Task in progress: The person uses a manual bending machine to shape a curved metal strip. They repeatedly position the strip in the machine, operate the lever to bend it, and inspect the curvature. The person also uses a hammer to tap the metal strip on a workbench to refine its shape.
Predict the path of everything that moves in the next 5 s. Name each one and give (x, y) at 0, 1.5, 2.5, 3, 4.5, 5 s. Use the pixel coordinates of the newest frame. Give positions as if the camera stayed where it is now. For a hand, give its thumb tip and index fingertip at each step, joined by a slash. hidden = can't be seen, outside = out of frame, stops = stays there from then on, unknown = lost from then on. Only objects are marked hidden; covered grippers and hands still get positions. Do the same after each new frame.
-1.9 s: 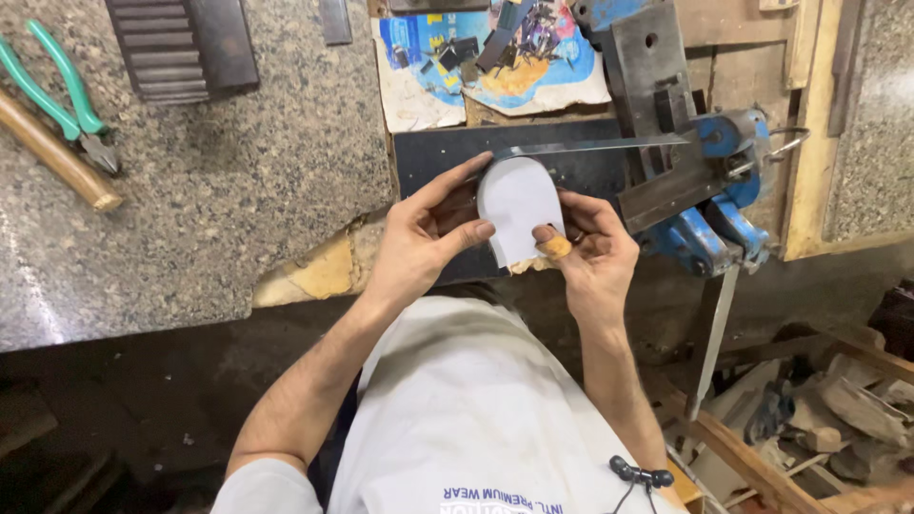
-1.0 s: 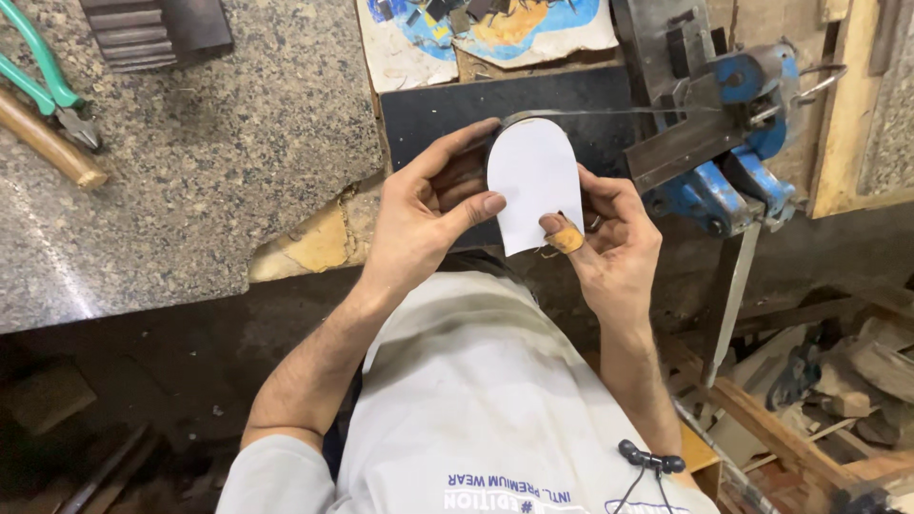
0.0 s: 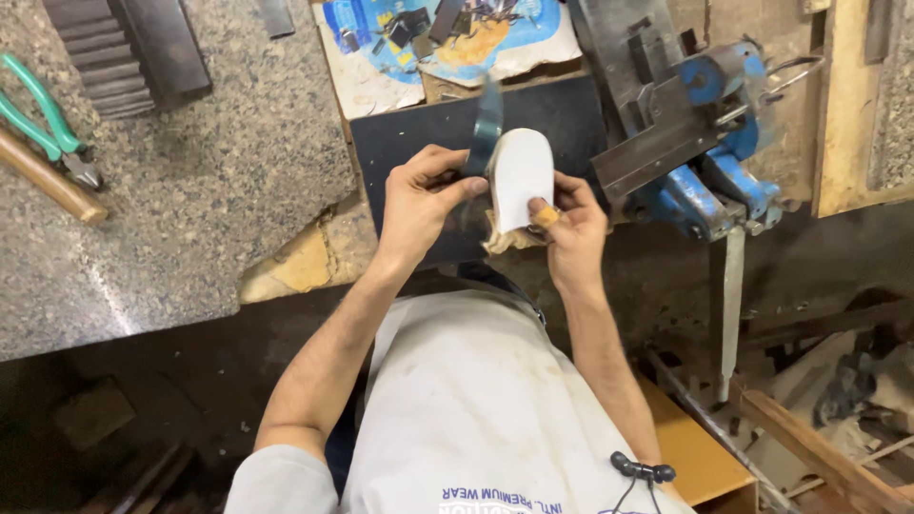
curved blue steel strip: (483, 143) (620, 16) (627, 19) (628, 20) (444, 127) (451, 137)
white arch-shaped template: (521, 178) (528, 174) (528, 174) (528, 174) (470, 188) (484, 202)
long steel lever of the bending machine: (730, 311) (688, 321) (692, 309) (699, 304) (691, 306) (691, 306)
left hand: (486, 180)/(480, 151) (587, 24)/(614, 9) (576, 26)/(618, 12) (568, 23)/(617, 16) (416, 206)/(412, 139) (426, 222)/(418, 144)
right hand: (532, 199)/(546, 173) (710, 396)/(730, 400) (691, 374)/(708, 370) (692, 369)/(709, 368) (485, 198)/(504, 166) (503, 218)/(526, 184)

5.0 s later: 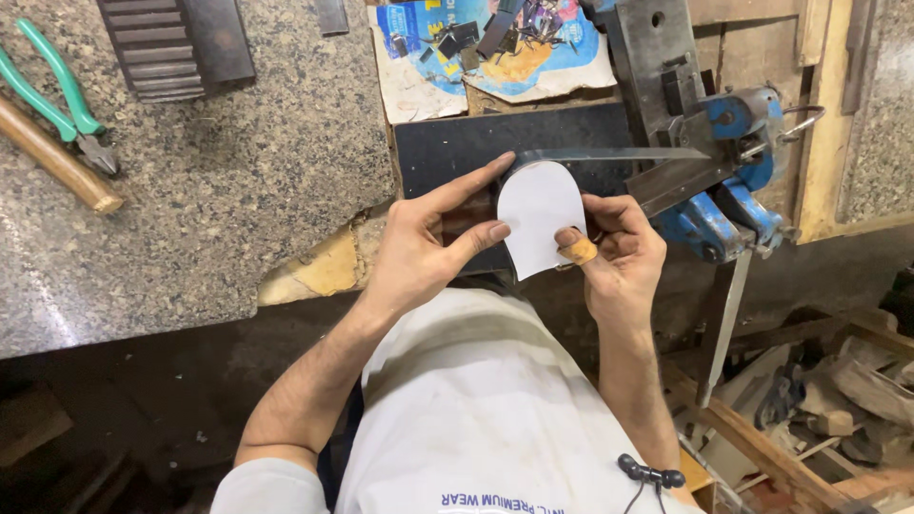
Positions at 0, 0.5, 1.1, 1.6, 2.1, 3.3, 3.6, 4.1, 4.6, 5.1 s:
curved blue steel strip: (540, 154) (542, 147) (560, 150) (495, 161) (499, 228) (481, 153) (518, 150) (541, 165) (544, 161) (564, 181)
white arch-shaped template: (541, 217) (541, 211) (557, 214) (529, 194) (517, 185) (493, 204) (521, 207) (540, 225) (549, 223) (575, 240)
left hand: (503, 232)/(504, 158) (509, 223)/(503, 153) (525, 227)/(517, 159) (492, 205)/(482, 165) (489, 242)/(488, 224) (470, 210)/(455, 156) (495, 226)/(483, 159) (513, 242)/(501, 173) (521, 241)/(504, 173) (542, 262)/(528, 195)
right hand: (561, 233)/(583, 203) (563, 226)/(585, 200) (575, 233)/(599, 207) (542, 201)/(555, 183) (502, 240)/(509, 220) (510, 220)/(519, 193) (536, 229)/(557, 203) (553, 248)/(574, 222) (547, 259)/(578, 218) (521, 290)/(613, 224)

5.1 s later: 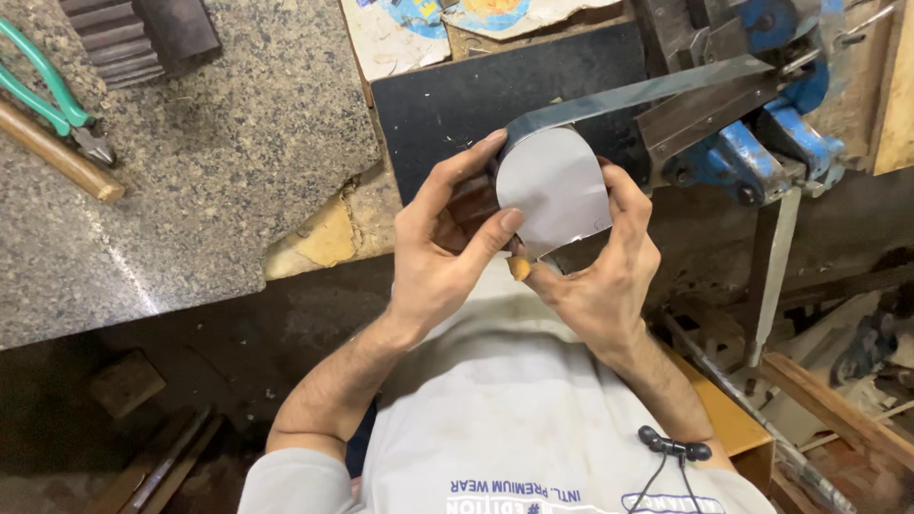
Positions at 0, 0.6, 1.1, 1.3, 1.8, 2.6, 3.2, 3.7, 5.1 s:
curved blue steel strip: (540, 119) (515, 136) (639, 47) outside outside outside outside outside (415, 34)
white arch-shaped template: (553, 190) (539, 179) (552, 136) (552, 136) (552, 136) (552, 136) (552, 136) (552, 136) (528, 118)
long steel lever of the bending machine: (774, 276) (774, 276) (774, 276) (710, 274) (701, 296) (687, 285) (692, 294) (692, 289) (763, 281)
left hand: (516, 219)/(497, 140) (501, 163)/(505, 141) (617, 67)/(630, 35) (639, 4)/outside outside outside outside outside (412, 61)/(421, 39)
right hand: (506, 250)/(605, 165) (531, 204)/(564, 160) (708, 266)/(754, 262) (694, 317)/(707, 328) (731, 367)/(744, 367) (698, 348)/(712, 353) (702, 350)/(716, 353) (706, 348)/(720, 348) (516, 164)/(567, 109)

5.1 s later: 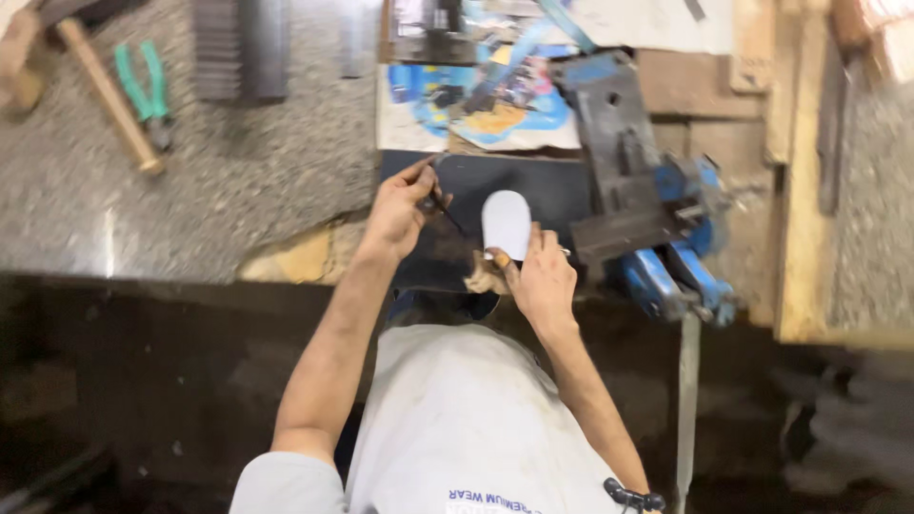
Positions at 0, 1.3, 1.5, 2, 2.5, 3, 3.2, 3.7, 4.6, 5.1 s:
curved blue steel strip: (440, 154) (404, 171) (400, 169) (436, 177) (484, 181) (615, 152) (621, 148) (609, 145) (609, 152) (613, 152)
white arch-shaped template: (506, 224) (439, 228) (433, 225) (459, 230) (503, 228) (515, 238) stops
long steel lever of the bending machine: (687, 407) (687, 407) (687, 407) (687, 407) (687, 407) (665, 398) (656, 423) (639, 419) (654, 427) (652, 421)
left hand: (433, 169)/(443, 159) (383, 237)/(382, 179) (384, 236)/(378, 176) (390, 211)/(408, 181) (470, 199)/(474, 179) (595, 158)/(606, 143) (603, 150)/(619, 139) (590, 150)/(605, 141) (560, 150)/(602, 146) (587, 153)/(605, 147)
right hand: (491, 253)/(534, 224) (469, 248)/(489, 220) (445, 258)/(482, 215) (438, 269)/(488, 210) (491, 246)/(515, 222) (657, 434)/(671, 447) (666, 486)/(693, 486) (654, 479)/(681, 477) (671, 489)/(692, 483) (660, 482)/(677, 478)

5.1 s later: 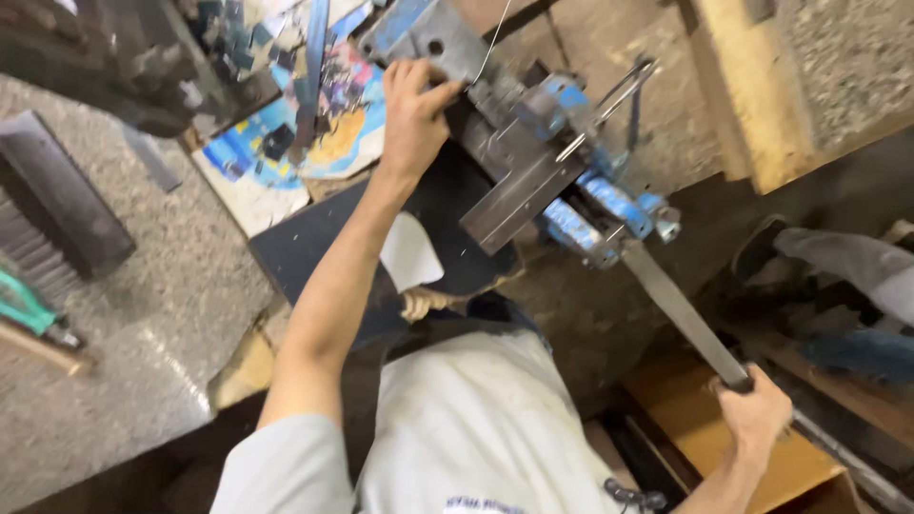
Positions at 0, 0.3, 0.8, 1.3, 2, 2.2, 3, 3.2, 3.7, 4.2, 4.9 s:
curved blue steel strip: (473, 83) (470, 65) (334, 192) (270, 228) (250, 301) (262, 300) (324, 231) (347, 211) (459, 69) (471, 60) (463, 59)
white arch-shaped template: (410, 251) (410, 251) (410, 251) (382, 260) (318, 334) (318, 342) (393, 263) (405, 239) (411, 234) stops
long steel lever of the bending machine: (685, 314) (684, 312) (695, 317) (695, 317) (695, 317) (695, 317) (695, 317) (695, 317) (673, 287) (681, 307) (675, 306)
left hand: (445, 102)/(457, 86) (459, 91)/(456, 69) (309, 207)/(327, 200) (287, 264)/(275, 226) (259, 367)/(234, 305) (272, 366)/(240, 307) (323, 267)/(322, 236) (343, 235)/(335, 209) (441, 94)/(447, 71) (436, 81)/(455, 57) (424, 80)/(461, 53)
right hand: (709, 378)/(730, 363) (695, 371)/(727, 356) (425, 290)/(446, 256) (398, 268)/(408, 236) (384, 336)/(394, 294) (354, 367)/(380, 305) (395, 287)/(413, 235) (424, 254)/(433, 217) (682, 344)/(708, 341) (719, 368)/(733, 369) (712, 368)/(735, 357)

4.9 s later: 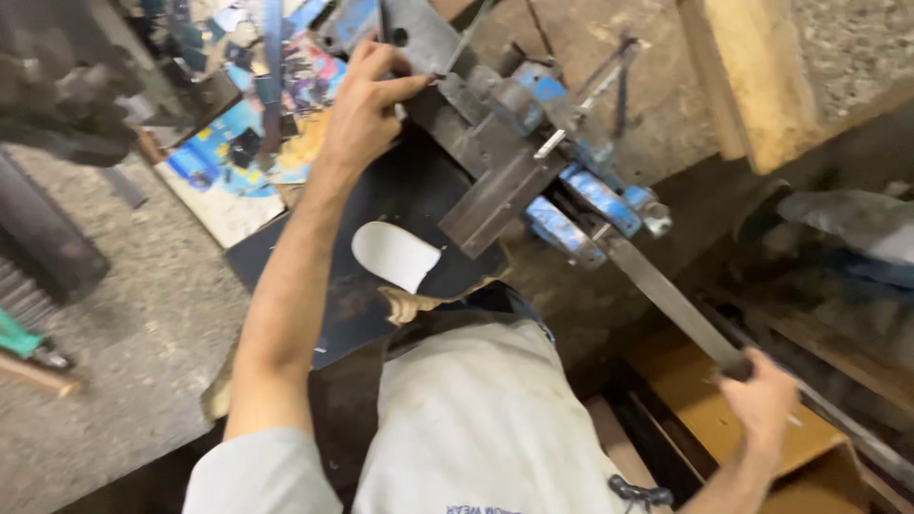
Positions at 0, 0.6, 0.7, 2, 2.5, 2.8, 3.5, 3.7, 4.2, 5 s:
curved blue steel strip: (441, 76) (443, 69) (427, 90) (259, 301) (254, 341) (272, 324) (341, 235) (384, 182) (436, 68) (461, 63)
white arch-shaped template: (394, 254) (394, 254) (394, 254) (352, 292) (359, 327) (356, 328) (399, 256) stops
long steel lever of the bending machine: (676, 306) (684, 302) (682, 310) (679, 317) (679, 317) (679, 317) (679, 317) (679, 317) (696, 310) (697, 317)
left hand: (403, 99)/(438, 70) (395, 97)/(427, 72) (399, 108)/(413, 82) (263, 357)/(243, 300) (263, 402)/(236, 341) (260, 403)/(243, 338) (336, 262)/(323, 239) (372, 207)/(363, 185) (418, 84)/(420, 67) (415, 75)/(435, 52)
right hand: (715, 367)/(738, 356) (719, 378)/(747, 358) (713, 377)/(741, 358) (360, 317)/(363, 279) (349, 382)/(369, 323) (338, 392)/(345, 338) (462, 306)/(468, 273) (640, 317)/(699, 293) (742, 385)/(762, 381) (716, 366)/(741, 351)

